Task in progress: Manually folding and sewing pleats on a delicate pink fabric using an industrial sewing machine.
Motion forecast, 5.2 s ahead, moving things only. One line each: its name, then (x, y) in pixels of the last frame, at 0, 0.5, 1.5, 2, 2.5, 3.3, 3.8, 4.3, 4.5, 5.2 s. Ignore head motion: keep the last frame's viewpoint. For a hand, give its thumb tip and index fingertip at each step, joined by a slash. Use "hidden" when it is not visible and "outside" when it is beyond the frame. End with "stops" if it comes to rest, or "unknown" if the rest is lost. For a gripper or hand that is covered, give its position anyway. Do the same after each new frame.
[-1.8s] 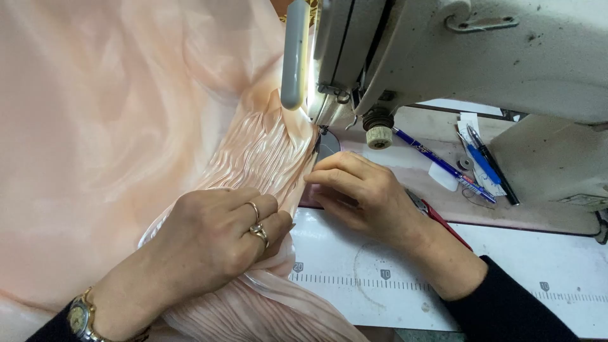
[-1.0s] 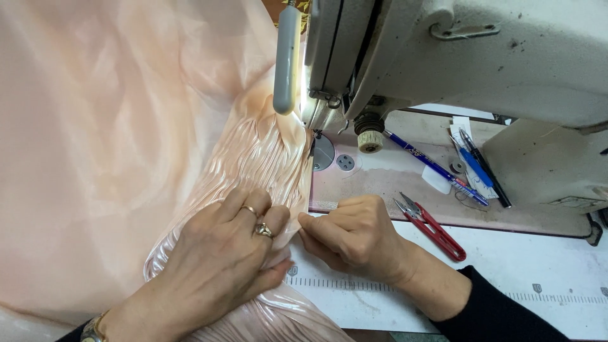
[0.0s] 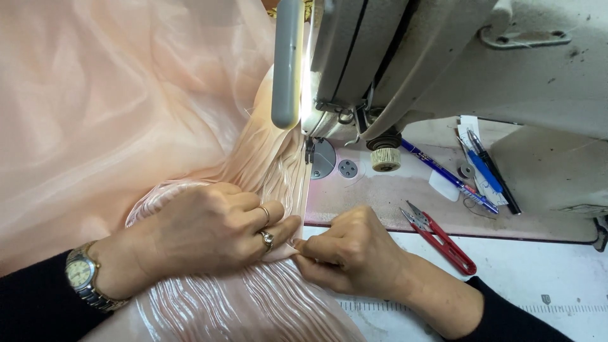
pink pleated satin fabric: (190, 169) (193, 163) (203, 150) (203, 148) (207, 142) (206, 135) (208, 122) (194, 122) (182, 130) (118, 154)
left hand: (299, 248)/(289, 221) (301, 246)/(289, 211) (292, 219)/(303, 202) (311, 229)/(305, 188) (311, 213)/(305, 192) (309, 207)/(302, 194) (311, 197)/(304, 182) (307, 192)/(305, 179) (287, 189)/(303, 175) (43, 92)/(23, 84)
right hand: (292, 249)/(325, 263) (291, 248)/(329, 263) (297, 243)/(331, 255) (303, 229)/(334, 245) (303, 219)/(336, 232) (304, 210)/(333, 226) (304, 199)/(338, 214) (303, 193)/(314, 200) (305, 183)/(325, 198) (299, 185)/(325, 203)

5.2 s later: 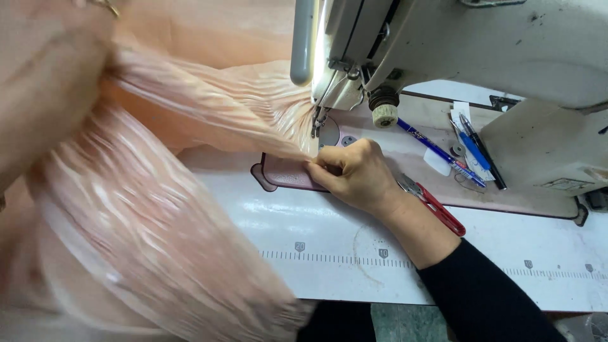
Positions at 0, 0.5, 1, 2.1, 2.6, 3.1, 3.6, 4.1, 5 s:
pink pleated satin fabric: (157, 123) (182, 88) (177, 86) (171, 86) (171, 87) (173, 92) (174, 93) (175, 95) (199, 114)
left hand: (96, 68)/(82, 59) (297, 147)/(311, 145) (299, 154)/(272, 143) (280, 141)/(280, 138) (288, 147)/(275, 136) (282, 139)/(280, 140) (292, 152)/(279, 139) (284, 141)/(283, 142) (300, 181)/(274, 192)
right hand: (310, 162)/(332, 178) (315, 163)/(340, 180) (311, 165)/(334, 180) (312, 165)/(324, 173) (312, 165)/(329, 175) (313, 163)/(336, 176) (313, 163)/(338, 177) (313, 162)/(338, 177) (311, 180)/(309, 165)

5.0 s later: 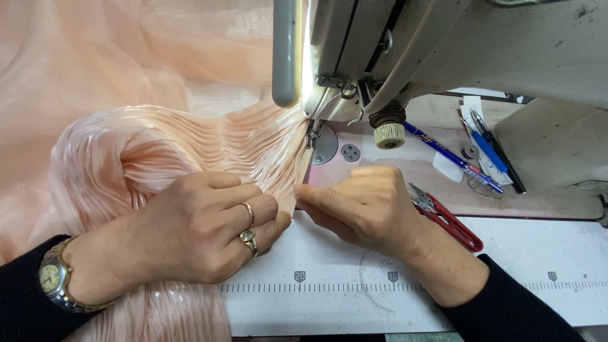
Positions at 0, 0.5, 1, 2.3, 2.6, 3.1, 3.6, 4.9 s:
pink pleated satin fabric: (161, 143) (166, 143) (173, 137) (180, 130) (184, 124) (185, 124) (179, 120) (158, 119)
left hand: (289, 213)/(259, 227) (304, 224)/(278, 232) (284, 224)/(302, 185) (287, 207)/(312, 163) (286, 194)/(310, 155) (286, 196)/(298, 174) (300, 189)/(298, 166) (276, 152)/(262, 162)
right hand: (304, 204)/(300, 188) (303, 224)/(340, 236) (302, 223)/(342, 232) (304, 208)/(341, 215) (308, 197)/(335, 208) (307, 194)/(324, 204) (309, 183)/(330, 197) (307, 182)/(319, 193)

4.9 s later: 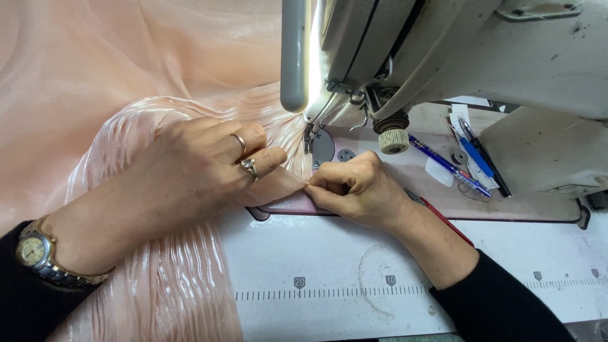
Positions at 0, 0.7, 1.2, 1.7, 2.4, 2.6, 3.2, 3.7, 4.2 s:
pink pleated satin fabric: (152, 122) (121, 120) (141, 119) (140, 120) (138, 126) (139, 128) (140, 128) (126, 125) (138, 127)
left hand: (275, 157)/(260, 167) (236, 113)/(223, 136) (287, 180)/(254, 164) (274, 176)/(260, 162) (287, 186)/(265, 168) (279, 177)/(271, 167) (294, 188)/(262, 172) (249, 137)/(245, 153) (268, 193)/(265, 172)
right hand: (303, 187)/(315, 198) (301, 188)/(316, 199) (304, 190)/(319, 200) (304, 189)/(327, 202) (306, 186)/(332, 204) stops

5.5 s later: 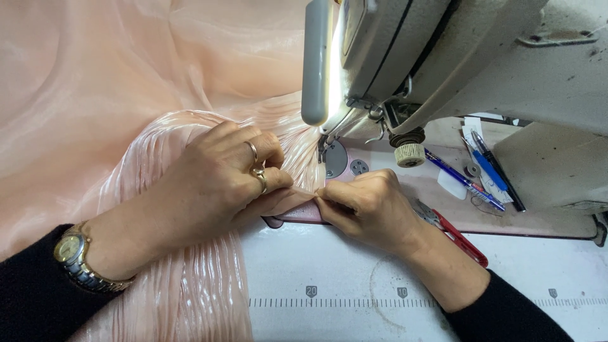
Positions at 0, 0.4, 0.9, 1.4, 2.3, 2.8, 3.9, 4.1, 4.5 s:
pink pleated satin fabric: (166, 138) (165, 139) (164, 140) (165, 139) (165, 140) (168, 139) (188, 163) (191, 162) (194, 161)
left hand: (295, 191)/(283, 180) (297, 193)/(282, 180) (296, 192)/(279, 181) (300, 197)/(280, 180) (287, 181)/(281, 177) (302, 194)/(285, 185) (305, 234)/(279, 251) (318, 234)/(286, 245) (302, 209)/(292, 213)
right hand: (317, 195)/(346, 211) (317, 194)/(347, 211) (318, 194)/(346, 210) (318, 193)/(345, 210) (316, 193)/(346, 210) (316, 193)/(343, 207) (319, 229)/(308, 219) (325, 219)/(341, 243) (312, 232)/(345, 244)

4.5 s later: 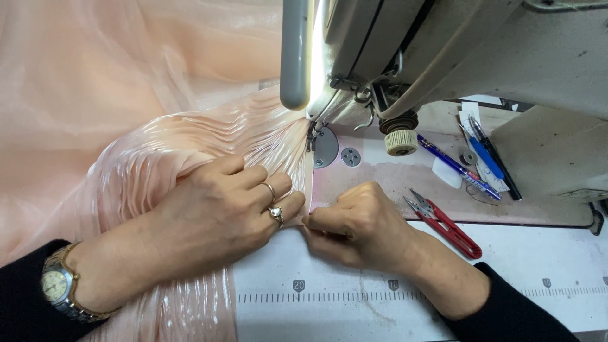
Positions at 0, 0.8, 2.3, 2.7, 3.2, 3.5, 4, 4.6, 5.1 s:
pink pleated satin fabric: (171, 150) (176, 145) (180, 140) (178, 141) (176, 141) (176, 140) (177, 138) (182, 135) (183, 136)
left hand: (290, 200)/(280, 205) (276, 231)/(296, 187) (291, 229)/(301, 181) (291, 230)/(302, 183) (293, 235)/(309, 182) (292, 233)/(311, 188) (294, 229)/(310, 188) (293, 220)/(313, 177) (295, 216)/(310, 183)
right hand: (302, 224)/(336, 237) (300, 228)/(327, 237) (302, 229)/(331, 236) (303, 229)/(335, 236) (303, 227)/(334, 234) (305, 227)/(335, 233) (306, 224)/(340, 231) (309, 219)/(344, 224) (307, 220)/(342, 226)

